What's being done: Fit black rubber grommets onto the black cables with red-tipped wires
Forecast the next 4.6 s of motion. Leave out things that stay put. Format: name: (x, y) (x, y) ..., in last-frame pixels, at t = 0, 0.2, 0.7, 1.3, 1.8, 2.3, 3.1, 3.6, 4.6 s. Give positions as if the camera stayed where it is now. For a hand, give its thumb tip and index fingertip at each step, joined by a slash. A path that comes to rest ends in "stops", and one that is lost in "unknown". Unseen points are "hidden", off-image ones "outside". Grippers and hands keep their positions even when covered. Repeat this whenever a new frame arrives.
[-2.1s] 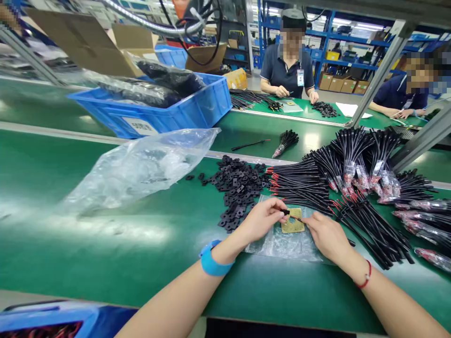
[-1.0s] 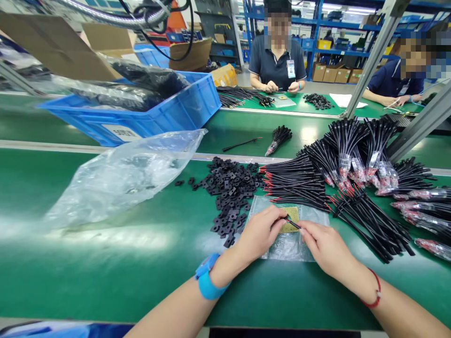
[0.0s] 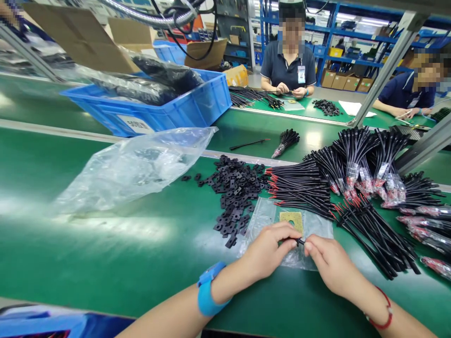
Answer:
black cable with red-tipped wires: (304, 243) (306, 249) (306, 242) (315, 241) (375, 219) (376, 222) hidden hidden hidden
black rubber grommet: (299, 241) (301, 248) (298, 239) (306, 238) (366, 206) hidden hidden hidden hidden
left hand: (295, 243)/(305, 243) (298, 248)/(309, 253) (294, 243)/(301, 240) (298, 243)/(297, 231) (270, 205)/(270, 203) (241, 187)/(242, 184) (247, 207)/(249, 206) (251, 200)/(254, 199) (296, 236)/(293, 232)
right hand: (308, 244)/(307, 259) (304, 245)/(305, 263) (309, 247)/(302, 247) (314, 244)/(306, 242) (364, 218)/(362, 216) (363, 211)/(365, 210) (303, 186)/(297, 182) (316, 231)/(303, 226) (312, 242)/(303, 238)

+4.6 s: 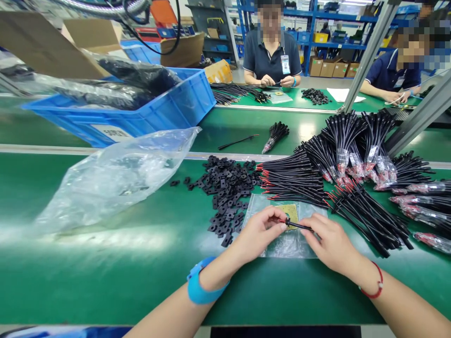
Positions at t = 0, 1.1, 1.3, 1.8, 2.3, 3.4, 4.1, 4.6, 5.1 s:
black cable with red-tipped wires: (304, 227) (303, 239) (302, 240) (306, 233) (303, 248) (305, 234) (380, 196) hidden hidden
black rubber grommet: (288, 222) (295, 238) (295, 239) (295, 228) (298, 248) (295, 231) hidden hidden hidden
left hand: (289, 227)/(286, 224) (292, 243)/(294, 243) (292, 244)/(294, 243) (291, 238)/(291, 223) (294, 251)/(297, 252) (286, 232)/(291, 226) (231, 190)/(233, 188) (243, 198)/(248, 196) (244, 193)/(249, 186)
right hand: (305, 231)/(296, 228) (304, 239)/(314, 255) (302, 240)/(312, 256) (301, 234)/(299, 241) (298, 245)/(300, 269) (303, 236)/(300, 241) (371, 188)/(372, 183) (287, 190)/(285, 186) (295, 186)/(291, 182)

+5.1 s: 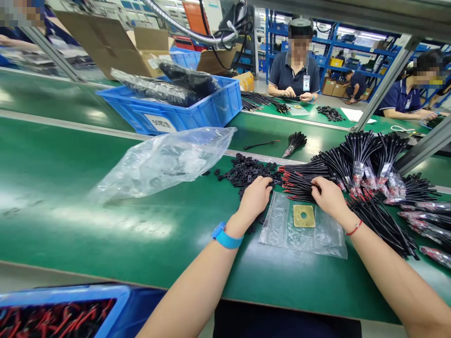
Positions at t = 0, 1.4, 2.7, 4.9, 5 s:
black cable with red-tipped wires: (314, 186) (323, 221) (319, 229) hidden hidden
black rubber grommet: hidden (310, 212) (314, 227) hidden hidden
left hand: (270, 187)/(274, 182) (312, 214)/(309, 208) (311, 230)/(317, 232) (268, 189)/(270, 187) (268, 189)/(271, 186)
right hand: (316, 187)/(311, 184) (326, 225)/(314, 219) (320, 229)/(322, 244) unknown

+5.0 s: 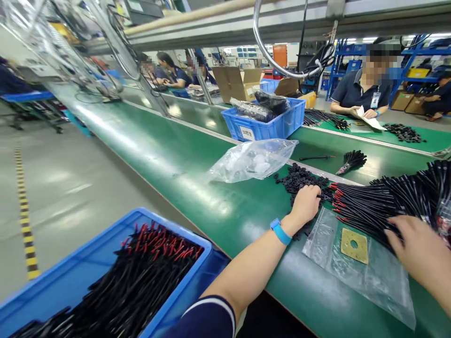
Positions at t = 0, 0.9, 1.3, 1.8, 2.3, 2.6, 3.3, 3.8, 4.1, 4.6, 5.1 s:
black cable with red-tipped wires: hidden (372, 229) (389, 265) (385, 256) (385, 260) (381, 259) (376, 269) (383, 263) (380, 261) (379, 272) (386, 270)
black rubber grommet: hidden (338, 206) (355, 224) (360, 232) (368, 243) (369, 249) (369, 262) (370, 254) (370, 257) (373, 267) (378, 265)
left hand: (319, 200)/(322, 198) (340, 212)/(345, 207) (358, 231)/(360, 224) (363, 236)/(364, 229) (372, 249)/(363, 241) (372, 258)/(365, 249) (365, 265)/(370, 264) (365, 253)/(371, 251) (369, 258)/(375, 257) (373, 268)/(381, 270) (379, 270)/(380, 267)

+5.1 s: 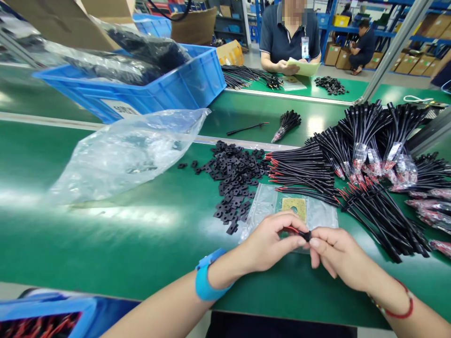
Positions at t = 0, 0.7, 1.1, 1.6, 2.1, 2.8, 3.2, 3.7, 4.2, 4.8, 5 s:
black cable with red-tipped wires: (313, 238) (387, 201) (388, 203) hidden hidden hidden hidden hidden hidden hidden hidden
black rubber grommet: (307, 236) (376, 191) hidden hidden hidden hidden hidden hidden hidden hidden hidden
black cable with red-tipped wires: hidden hidden hidden hidden (308, 183) (317, 216) (312, 216) (309, 218) (310, 223) (306, 234) (307, 236)
black rubber grommet: hidden hidden hidden hidden hidden (274, 194) (285, 203) (293, 208) (297, 221) (300, 232) (302, 235)
left hand: (306, 243)/(307, 238) (281, 206)/(282, 186) (268, 192)/(268, 178) (245, 183)/(249, 180) (249, 197)/(254, 196) (275, 200)/(281, 192) (286, 210)/(292, 201) (293, 215)/(295, 202) (302, 228)/(292, 221) (296, 238)/(299, 238) (298, 239)/(302, 242)
right hand: (309, 241)/(310, 261) (374, 200)/(368, 198) (375, 194)/(379, 194) (299, 179)/(295, 177) (318, 191)/(305, 179) (317, 216)/(308, 213) (317, 221)/(306, 214) (312, 223)/(301, 215) (313, 226)/(308, 226) (308, 234)/(312, 250) (306, 233)/(307, 251)

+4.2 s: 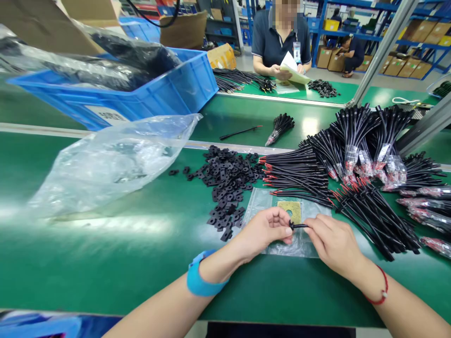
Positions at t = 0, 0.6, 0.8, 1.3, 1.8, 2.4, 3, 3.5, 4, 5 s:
black cable with red-tipped wires: (305, 226) (301, 237) (302, 240) (304, 237) (378, 198) (373, 199) hidden hidden hidden hidden
black rubber grommet: (292, 225) (295, 236) (297, 239) (297, 233) (368, 188) hidden hidden hidden hidden hidden
black cable with red-tipped wires: hidden hidden hidden hidden hidden hidden (295, 183) (308, 202) (315, 219) (308, 225)
black rubber grommet: hidden hidden hidden hidden hidden hidden hidden hidden (270, 202) (281, 208)
left hand: (296, 233)/(287, 225) (291, 242)/(294, 243) (294, 243)/(297, 246) (294, 239)/(296, 236) (268, 203)/(270, 198) (243, 197)/(243, 193) (241, 196)/(242, 192) (239, 190)/(240, 192) (276, 208)/(275, 200) (286, 214)/(284, 206)
right hand: (308, 230)/(303, 229) (303, 237)/(307, 254) (301, 237)/(302, 254) (303, 237)/(304, 247) (369, 201)/(364, 198) (359, 195)/(357, 190) (295, 185)/(294, 185) (318, 210)/(304, 200) (313, 220)/(304, 218) (312, 228)/(302, 224)

